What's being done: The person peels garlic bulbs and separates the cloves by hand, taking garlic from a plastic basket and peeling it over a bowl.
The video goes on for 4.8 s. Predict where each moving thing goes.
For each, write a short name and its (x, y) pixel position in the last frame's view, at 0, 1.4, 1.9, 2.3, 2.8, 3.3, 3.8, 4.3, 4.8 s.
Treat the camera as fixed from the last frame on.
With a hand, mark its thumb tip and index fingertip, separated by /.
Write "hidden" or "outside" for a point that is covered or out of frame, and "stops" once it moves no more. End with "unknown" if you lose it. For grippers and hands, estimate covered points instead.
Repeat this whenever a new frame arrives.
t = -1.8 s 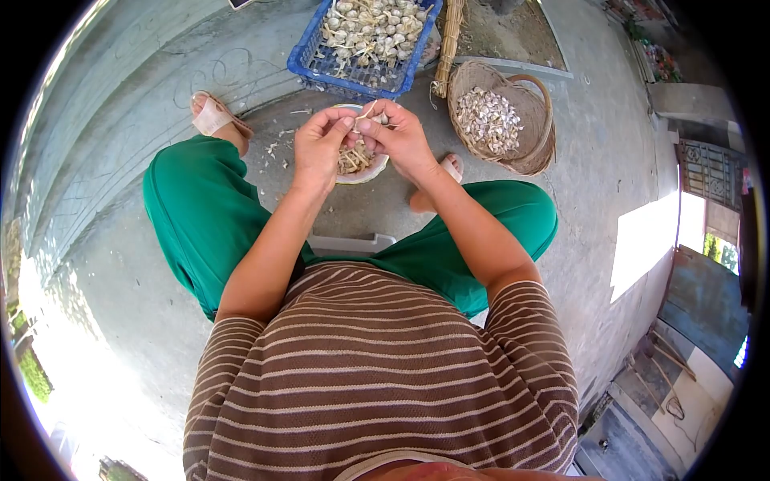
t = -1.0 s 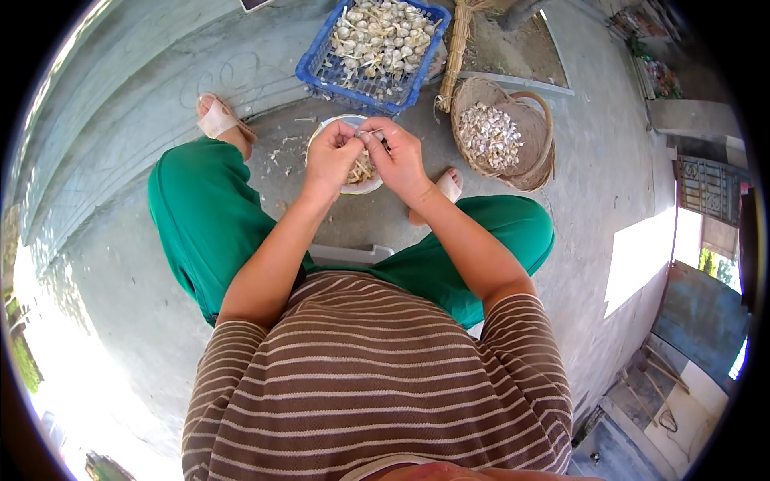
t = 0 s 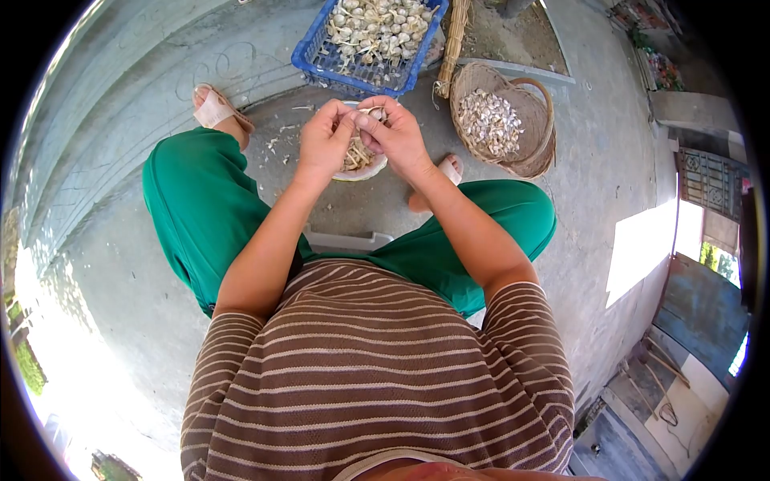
garlic bulb with dry stem: hidden hidden hidden hidden hidden (360, 53) (354, 78) (352, 105) (331, 107)
left hand: (356, 113)/(354, 120) (349, 102)/(357, 120) (343, 101)/(353, 109) (336, 98)/(345, 106) (339, 98)/(348, 106) (344, 100)/(352, 107) (323, 88)/(334, 84) (352, 112)/(352, 100) (330, 110)/(334, 96)
right hand: (360, 115)/(359, 112) (433, 71)/(431, 66) (367, 65)/(362, 53) (363, 58)/(366, 56) (350, 53)/(352, 42) (359, 49)/(358, 58) (359, 74)/(352, 90) (358, 109)/(349, 112) (356, 114)/(343, 119)

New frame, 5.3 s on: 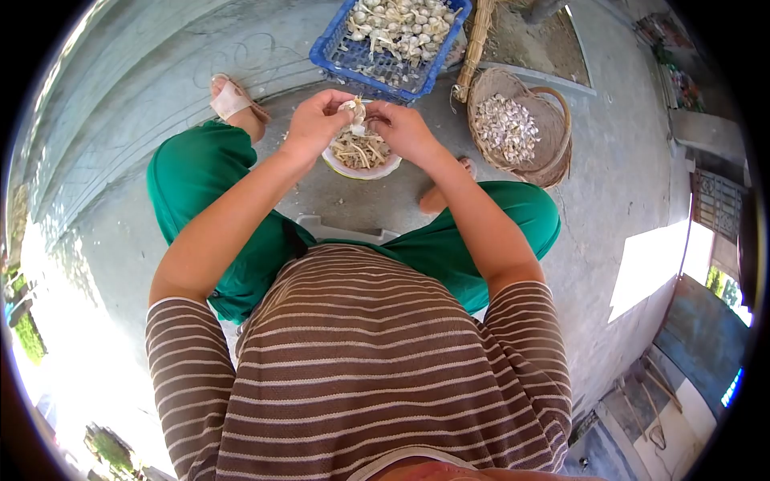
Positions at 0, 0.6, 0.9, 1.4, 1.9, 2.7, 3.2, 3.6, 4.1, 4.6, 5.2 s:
garlic bulb with dry stem: (355, 112) (363, 102) (367, 104) (368, 106) (371, 103) (370, 101) hidden hidden hidden hidden hidden
round white garlic bulb: hidden hidden hidden hidden hidden hidden hidden hidden hidden (372, 55) (386, 68)
left hand: (354, 114)/(354, 101) (357, 103)/(359, 97) (360, 104)/(361, 98) (363, 111)/(366, 105) (363, 107)/(364, 99) (366, 103)/(364, 98) (380, 97)/(382, 96) (380, 89)/(383, 87) (370, 80)/(376, 80) (360, 62)/(366, 60) (382, 71)/(377, 73)
right hand: (371, 123)/(365, 111) (373, 102)/(372, 101) (377, 101)/(375, 98) (373, 107)/(372, 109) (370, 103)/(371, 100) (373, 108)/(372, 101) (460, 90)/(450, 93) (425, 60)/(420, 59) (383, 47)/(387, 50) (387, 55)/(382, 61) (391, 64)/(391, 70)

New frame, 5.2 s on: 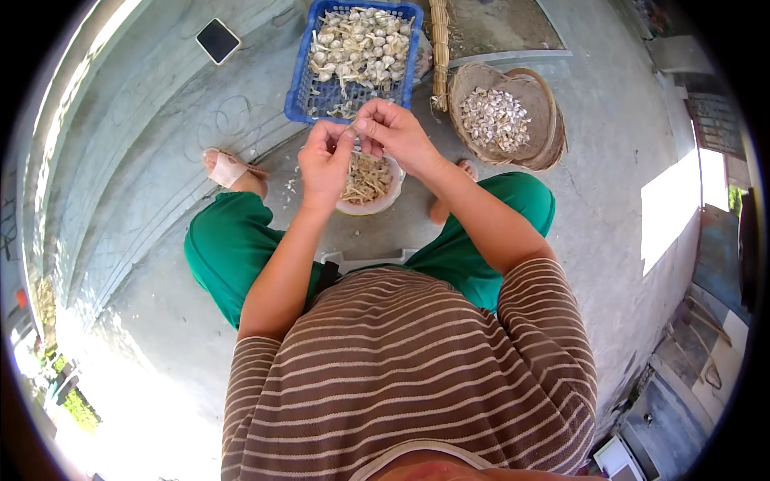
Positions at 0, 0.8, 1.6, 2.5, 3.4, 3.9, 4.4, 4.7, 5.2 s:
white garlic bulb with dry stem: hidden hidden (349, 86) (347, 133) (354, 143) (356, 145) (352, 141) stops
left hand: (351, 131)/(347, 133) (347, 144)/(349, 138) (335, 134)/(335, 126) (352, 138)/(354, 126) (348, 144)/(352, 141) (342, 137)/(359, 147) (349, 141)/(356, 138) (342, 140)/(351, 133) (342, 144)/(353, 130)
right hand: (357, 124)/(359, 128) (367, 131)/(369, 127) (359, 80)/(358, 80) (359, 127)/(358, 131) (366, 140)/(364, 141) (363, 135)/(364, 137) (362, 130)/(364, 132) (362, 133)/(361, 133) (360, 132)/(360, 138)

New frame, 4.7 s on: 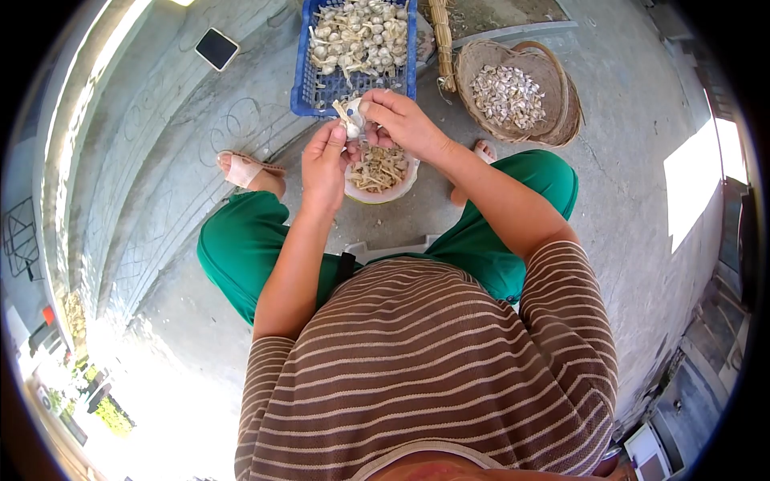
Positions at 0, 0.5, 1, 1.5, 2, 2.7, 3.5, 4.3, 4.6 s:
white garlic bulb with dry stem: (351, 126) (349, 130) (340, 125) (345, 125) (331, 123) (332, 125) (361, 125) (354, 127) (427, 75)
left hand: (341, 126)/(351, 118) (340, 130)/(351, 115) (340, 129)/(340, 124) (345, 130)/(345, 122) (319, 122)/(327, 113) (324, 123)/(329, 115) (340, 125)/(345, 119) (348, 127)/(349, 133) (353, 131)/(354, 137)
right hand: (360, 117)/(360, 117) (359, 116)/(361, 123) (353, 124)/(354, 122) (355, 129)/(356, 132) (359, 121)/(350, 119) (357, 142)/(365, 140) (362, 110)/(364, 117) (355, 130)/(352, 130) (435, 74)/(427, 77)

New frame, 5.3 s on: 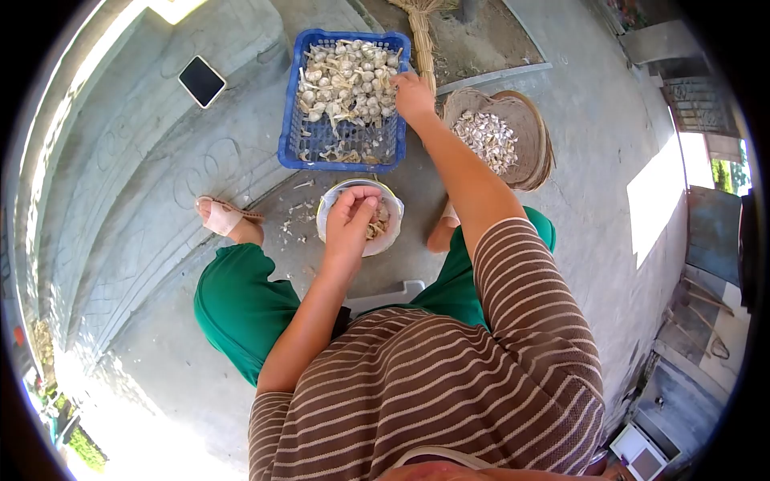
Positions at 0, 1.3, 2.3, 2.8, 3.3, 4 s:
left hand: (373, 199)/(378, 195) (357, 203)/(359, 190) (359, 205)/(360, 190) (362, 209)/(365, 195) (349, 203)/(351, 195) (362, 206)/(360, 201)
right hand: (401, 90)/(393, 82) (375, 196)/(370, 193) (374, 193)/(373, 191) (377, 184)/(375, 183) (368, 210)/(366, 201) (373, 210)/(371, 206)

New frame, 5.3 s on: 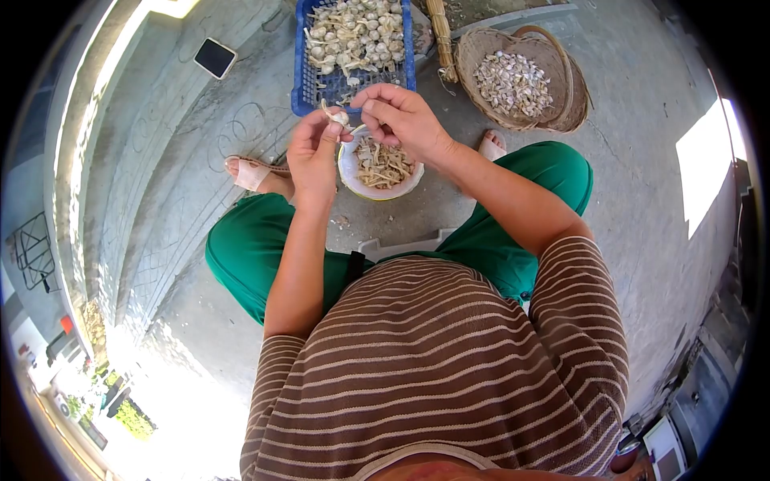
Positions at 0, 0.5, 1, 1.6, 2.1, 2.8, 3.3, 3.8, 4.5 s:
garlic bulb with long dry stem: (339, 119) (350, 121) (355, 111) (362, 118) (372, 107) (365, 127) (349, 135) (349, 131) (343, 135)
left hand: (337, 124)/(333, 110) (338, 127)/(340, 122) (333, 122)/(334, 112) (340, 125)/(341, 121) (342, 127)/(345, 119) (335, 134)/(338, 125) (344, 128)/(357, 134) (351, 134)/(357, 129) (334, 129)/(350, 131)
right hand: (366, 114)/(360, 109) (354, 126)/(354, 119) (360, 108)/(351, 105) (351, 131)/(349, 122) (365, 106)/(360, 107) (359, 133)/(350, 123) (358, 146)/(341, 115) (362, 130)/(354, 117) (373, 122)/(368, 113)

